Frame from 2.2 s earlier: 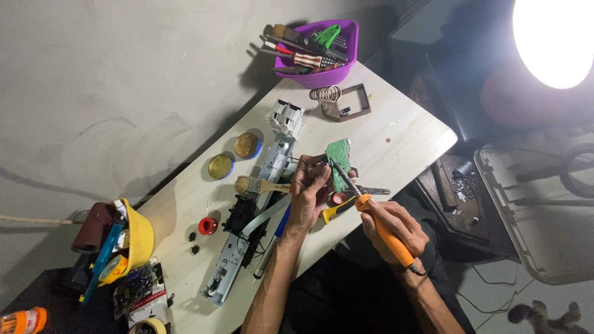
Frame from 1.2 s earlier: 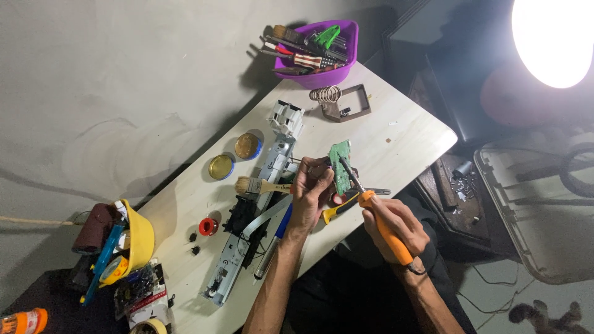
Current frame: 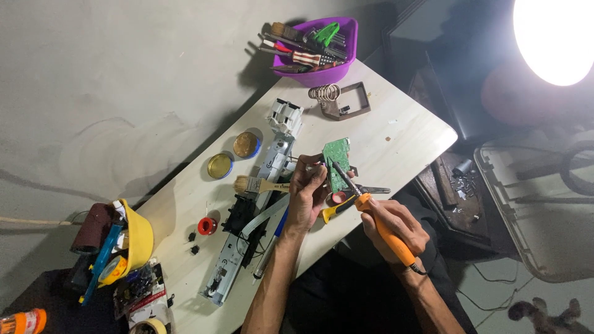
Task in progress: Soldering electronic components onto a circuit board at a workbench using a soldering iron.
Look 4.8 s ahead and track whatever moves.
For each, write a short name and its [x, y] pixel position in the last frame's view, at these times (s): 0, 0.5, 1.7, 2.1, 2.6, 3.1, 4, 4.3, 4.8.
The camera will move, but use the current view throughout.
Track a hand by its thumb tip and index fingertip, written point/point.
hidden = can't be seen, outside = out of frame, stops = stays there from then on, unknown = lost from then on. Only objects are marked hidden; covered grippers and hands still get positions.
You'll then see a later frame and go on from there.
left hand: [332, 164]/[326, 155] [331, 161]/[325, 153] [320, 164]/[318, 155] [322, 165]/[322, 155] [317, 168]/[317, 156] [317, 169]/[317, 156] [318, 168]/[318, 155] [317, 169]/[317, 156] [324, 170]/[323, 155]

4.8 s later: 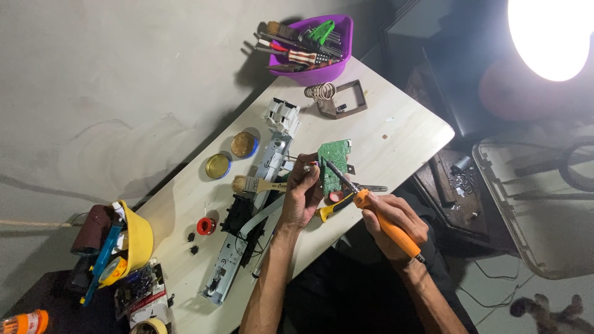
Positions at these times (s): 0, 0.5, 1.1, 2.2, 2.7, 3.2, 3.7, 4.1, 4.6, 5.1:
orange soldering iron: [375, 211] [377, 212] [380, 210] [381, 210] [381, 210] [381, 209] [387, 205] [383, 209] [383, 212] [382, 216]
right hand: [363, 208]/[372, 196] [366, 210]/[373, 199] [371, 212]/[376, 196] [371, 210]/[377, 199] [372, 210]/[378, 197] [372, 208]/[378, 196] [380, 203]/[384, 187] [376, 207]/[380, 192] [373, 211]/[378, 200] [370, 215]/[380, 204]

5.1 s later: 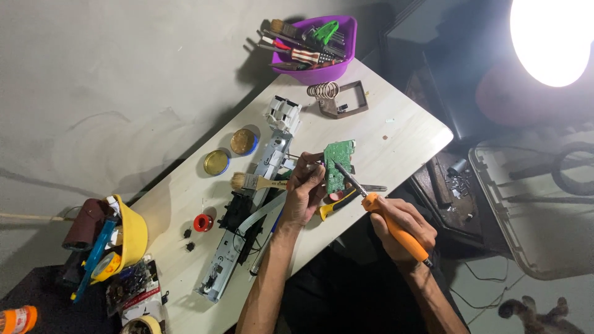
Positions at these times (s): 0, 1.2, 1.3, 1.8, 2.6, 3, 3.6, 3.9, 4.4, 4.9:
orange soldering iron: [383, 214] [380, 210] [380, 211] [380, 211] [380, 211] [391, 207] [390, 214] [388, 216] [395, 203] [393, 211]
green circuit board: [338, 165] [338, 165] [338, 165] [339, 165] [339, 165] [341, 169] [341, 173] [338, 174] [331, 175] [339, 172]
right hand: [371, 213]/[381, 203] [371, 211]/[380, 201] [371, 211]/[380, 200] [371, 211]/[381, 199] [369, 212]/[375, 201] [385, 208]/[389, 195] [381, 216]/[384, 204] [379, 220]/[381, 206] [395, 202]/[396, 191] [386, 216]/[391, 201]

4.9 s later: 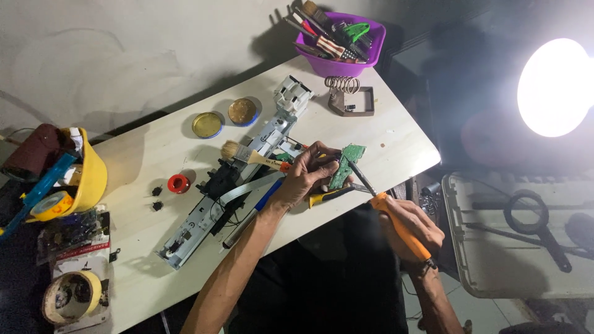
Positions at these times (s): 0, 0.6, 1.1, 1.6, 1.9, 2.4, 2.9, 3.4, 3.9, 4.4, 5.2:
orange soldering iron: [388, 212] [392, 208] [395, 205] [395, 205] [395, 206] [395, 206] [396, 207] [399, 208] [393, 208] [376, 206] [375, 202]
green circuit board: [346, 165] [345, 166] [345, 165] [346, 165] [347, 165] [347, 164] [347, 162] [346, 156] stops
left hand: [339, 165]/[336, 156] [338, 165]/[334, 158] [345, 165]/[342, 157] [345, 166]/[342, 157] [345, 167]/[341, 159] [344, 166]/[341, 159] [344, 164]/[341, 153] [341, 165]/[341, 149] [332, 155]/[338, 141] [334, 147]/[340, 130] [328, 151]/[332, 136]
right hand: [379, 216]/[389, 202] [384, 210]/[393, 197] [393, 204]/[399, 190] [389, 205]/[397, 191] [390, 205]/[397, 192] [389, 205]/[398, 192] [394, 206]/[399, 194] [403, 211]/[403, 195] [394, 211]/[399, 199] [368, 203]/[379, 193] [365, 201]/[378, 190]

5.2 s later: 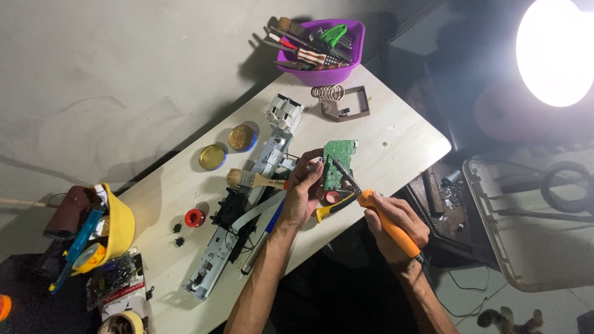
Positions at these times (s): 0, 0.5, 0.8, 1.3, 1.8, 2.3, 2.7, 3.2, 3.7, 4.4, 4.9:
left hand: [321, 164]/[324, 148] [322, 164]/[326, 147] [319, 163]/[323, 148] [321, 164]/[325, 147] [321, 164]/[325, 147] [321, 165]/[325, 148] [321, 165]/[324, 148] [322, 164]/[325, 146] [322, 164]/[326, 149] [324, 168]/[326, 154] [334, 167]/[332, 158]
right hand: [367, 210]/[377, 197] [365, 209]/[375, 195] [366, 208]/[375, 195] [366, 210]/[376, 197] [367, 211]/[376, 198] [367, 210]/[377, 197] [367, 212]/[377, 197] [368, 210]/[378, 197] [368, 210]/[378, 196] [375, 207]/[380, 193] [381, 205]/[386, 191]

